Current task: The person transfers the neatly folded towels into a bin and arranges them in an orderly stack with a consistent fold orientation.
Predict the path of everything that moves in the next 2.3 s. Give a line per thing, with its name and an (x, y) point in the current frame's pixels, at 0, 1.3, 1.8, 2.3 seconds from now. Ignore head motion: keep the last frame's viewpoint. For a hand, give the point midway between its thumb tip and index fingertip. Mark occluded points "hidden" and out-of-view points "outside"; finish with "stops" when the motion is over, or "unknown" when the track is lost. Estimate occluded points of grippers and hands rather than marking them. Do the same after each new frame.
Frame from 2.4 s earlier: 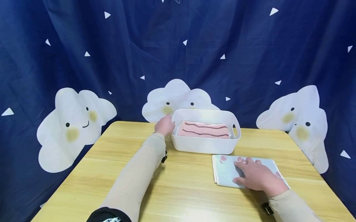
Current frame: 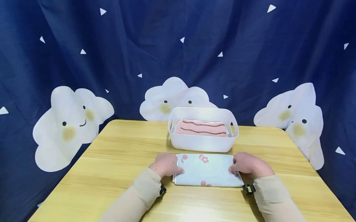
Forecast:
light blue towel with pink flowers: (207, 170) (203, 129) (204, 107) hidden
left hand: (177, 172) (172, 127) (175, 102) unknown
right hand: (233, 171) (234, 129) (233, 104) unknown

